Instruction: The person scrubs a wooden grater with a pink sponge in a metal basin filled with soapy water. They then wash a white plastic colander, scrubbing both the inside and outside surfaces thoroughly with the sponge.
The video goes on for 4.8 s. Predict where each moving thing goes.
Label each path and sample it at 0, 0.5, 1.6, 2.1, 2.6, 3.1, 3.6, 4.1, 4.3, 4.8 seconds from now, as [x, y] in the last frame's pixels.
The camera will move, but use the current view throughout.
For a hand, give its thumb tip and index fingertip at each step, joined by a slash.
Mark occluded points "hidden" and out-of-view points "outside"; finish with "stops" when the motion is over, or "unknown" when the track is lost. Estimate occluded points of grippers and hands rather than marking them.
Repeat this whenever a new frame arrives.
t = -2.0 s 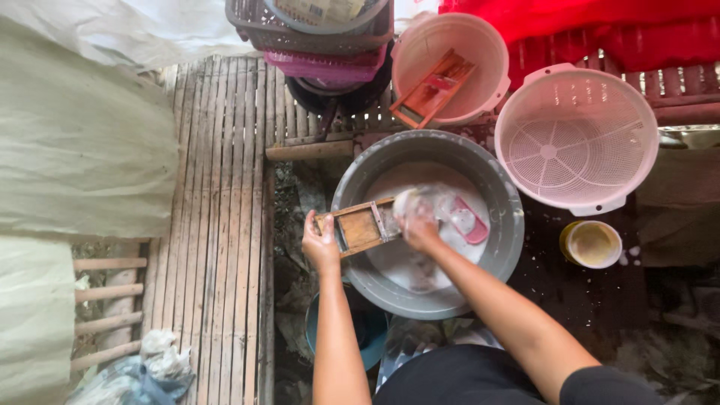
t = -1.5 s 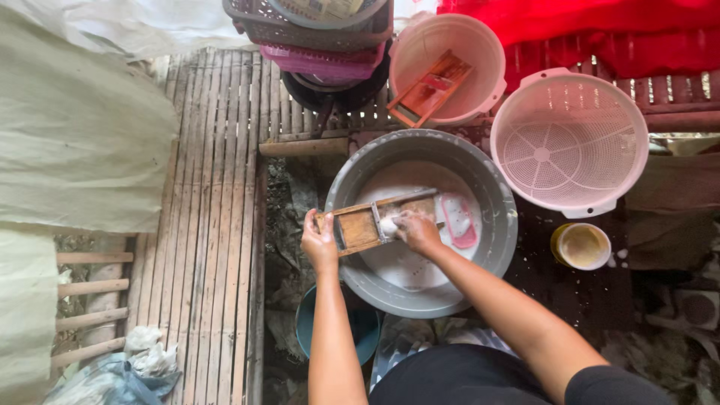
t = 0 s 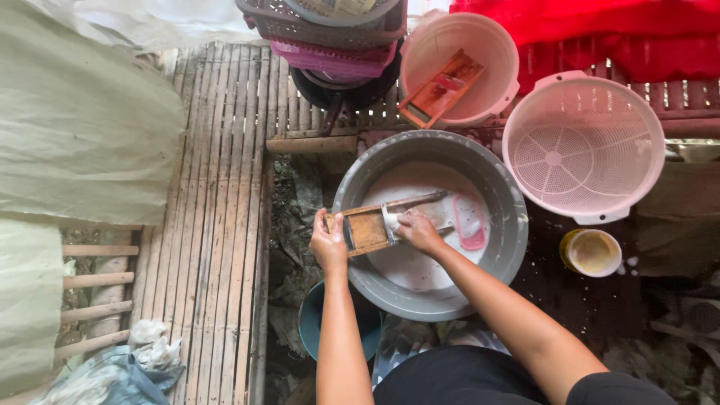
wooden grater: [384, 224] [388, 223] [386, 226] [385, 230] [387, 231] [388, 230] [381, 226] [399, 219] [393, 221] [409, 217]
round yellow sponge: [395, 224] [405, 217] [426, 222] [445, 200] [409, 202] [454, 207] [432, 215] [449, 228] [404, 196] [390, 195]
left hand: [339, 214]/[324, 209] [342, 210]/[326, 205] [342, 214]/[326, 209] [341, 227]/[329, 224] [342, 228]/[330, 225] [342, 226]/[327, 223] [344, 216]/[328, 209] [379, 233]/[368, 213] [393, 226]/[379, 206] [389, 232]/[378, 209]
right hand: [396, 230]/[397, 224] [407, 219]/[406, 211] [429, 221]/[426, 230] [430, 214]/[434, 195] [409, 208]/[410, 197] [446, 215]/[453, 207] [447, 210]/[453, 207] [441, 208]/[443, 205] [405, 210]/[402, 191] [395, 206]/[390, 193]

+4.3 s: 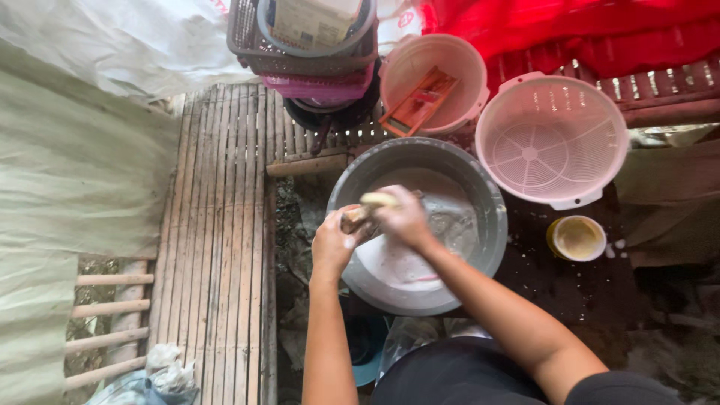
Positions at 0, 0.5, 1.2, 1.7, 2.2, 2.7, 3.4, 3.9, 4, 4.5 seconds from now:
wooden grater: [369, 222] [384, 217] [378, 226] [375, 224] [368, 216] [384, 216] [358, 244] [374, 235] stops
round yellow sponge: [379, 200] [370, 203] [447, 221] [403, 206] [362, 188] [377, 209] [452, 211] [386, 223] [410, 215] [443, 212]
left hand: [369, 226]/[356, 210] [367, 232]/[356, 213] [327, 234]/[333, 220] [328, 233]/[341, 194] [359, 218]/[359, 207] [363, 244]/[357, 227] [330, 255]/[330, 257] [344, 244]/[343, 247] stops
right hand: [381, 213]/[378, 196] [376, 212]/[370, 201] [437, 221]/[440, 210] [402, 203]/[397, 194] [347, 203]/[345, 196] [368, 214]/[363, 201] [436, 215]/[448, 207] [393, 233]/[391, 222] [412, 215]/[403, 217] [441, 238]/[443, 230]

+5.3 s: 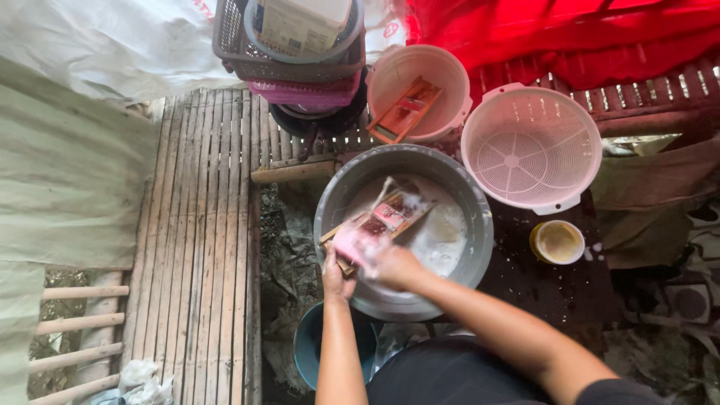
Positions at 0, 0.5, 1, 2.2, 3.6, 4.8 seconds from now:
wooden grater: [379, 223] [375, 231] [377, 229] [374, 237] [363, 229] [372, 227]
pink scrub brush: [354, 244] [390, 224] [424, 206] [375, 238] [367, 241] [367, 236]
right hand: [369, 261]/[365, 231] [388, 252]/[390, 236] [411, 221]/[426, 228] [377, 259]/[386, 244] [378, 257]/[385, 247] [380, 257]/[381, 250]

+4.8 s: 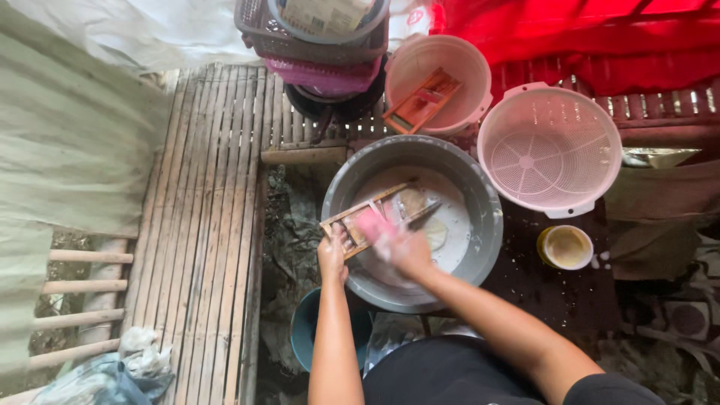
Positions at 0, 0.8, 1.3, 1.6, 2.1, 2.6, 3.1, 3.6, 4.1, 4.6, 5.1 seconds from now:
wooden grater: [379, 217] [397, 206] [428, 167] [424, 137] [424, 97] [429, 101] stops
round yellow sponge: [432, 234] [432, 234] [432, 234] [432, 234] [432, 234] [432, 234] hidden hidden hidden hidden [447, 178]
pink scrub brush: [372, 226] [440, 224] [443, 217] stops
white plastic colander: [549, 150] [549, 150] [549, 150] [549, 150] [549, 150] [549, 150] [562, 134] [422, 164] [372, 194] [376, 208] [409, 217]
left hand: [334, 228]/[341, 227] [385, 233]/[383, 221] [386, 231]/[377, 187] [394, 216]/[368, 178] [411, 237]/[405, 221] [416, 243]/[417, 243] [436, 214]/[434, 188] [394, 199]/[397, 198] [324, 215]/[335, 213] [335, 218]/[347, 219] [377, 208]/[384, 209]
right hand: [385, 247]/[385, 240] [440, 209]/[428, 221] [431, 184]/[424, 166] [427, 167]/[424, 156] [423, 105]/[419, 109] [467, 137]/[470, 134] [531, 195]/[525, 194] [506, 174]/[504, 168] [422, 240]/[417, 223] [438, 237]/[437, 235] [437, 171]/[426, 160]

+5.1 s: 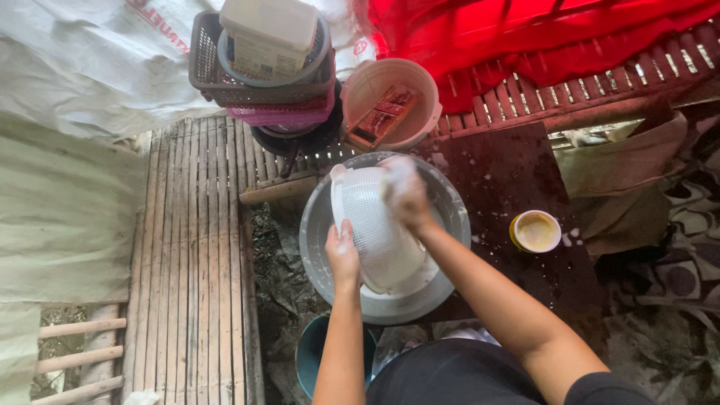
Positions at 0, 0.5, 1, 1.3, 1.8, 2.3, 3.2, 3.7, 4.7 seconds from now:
round yellow sponge: [390, 186] [356, 190] [414, 217] [444, 208] [522, 236] [525, 227] [433, 209] [361, 195] [356, 214]
white plastic colander: [377, 227] [375, 225] [358, 236] [367, 233] [371, 230] [366, 234] [359, 237] [376, 230] [379, 229]
left hand: [346, 224]/[354, 223] [341, 216]/[350, 217] [312, 240]/[323, 241] [328, 227]/[338, 230] [337, 221]/[345, 221] [327, 228]/[337, 225] [321, 234]/[330, 232] [335, 214]/[337, 209] [337, 209]/[351, 213]
right hand: [392, 179]/[381, 171] [350, 198]/[345, 190] [414, 208]/[410, 215] [449, 207]/[444, 199] [516, 243]/[518, 237] [534, 231]/[531, 223] [419, 253]/[422, 247] [359, 205]/[362, 189] [361, 216]/[361, 208]

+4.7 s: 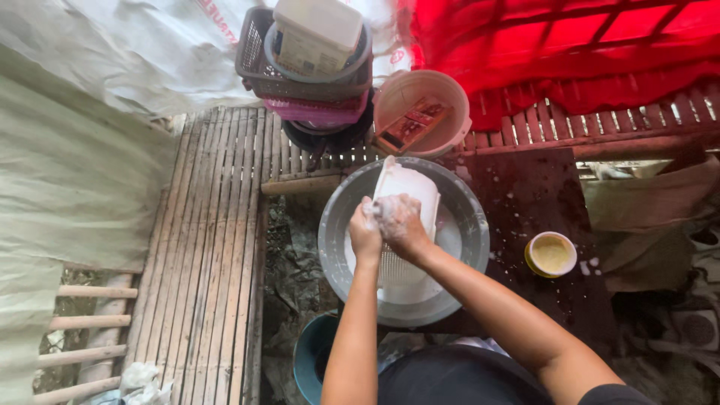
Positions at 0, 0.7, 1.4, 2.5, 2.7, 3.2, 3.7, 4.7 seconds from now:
round yellow sponge: [382, 209] [406, 177] [404, 185] [409, 174] [402, 189] [402, 201] [394, 201] [374, 201]
white plastic colander: [404, 225] [401, 230] [410, 227] [410, 230] [407, 232] [399, 234] [382, 224] [393, 222]
left hand: [366, 200]/[379, 206] [374, 195]/[381, 207] [407, 221]/[406, 204] [407, 232]/[406, 214] [406, 231]/[405, 214] [407, 226]/[407, 200] [358, 213]/[357, 204] [352, 188]/[370, 205]
right hand: [387, 212]/[387, 205] [413, 167]/[405, 168] [408, 180]/[409, 170] [406, 192]/[403, 169] [407, 194]/[402, 171] [406, 214]/[408, 195] [433, 250]/[440, 236] [369, 219]/[366, 203]

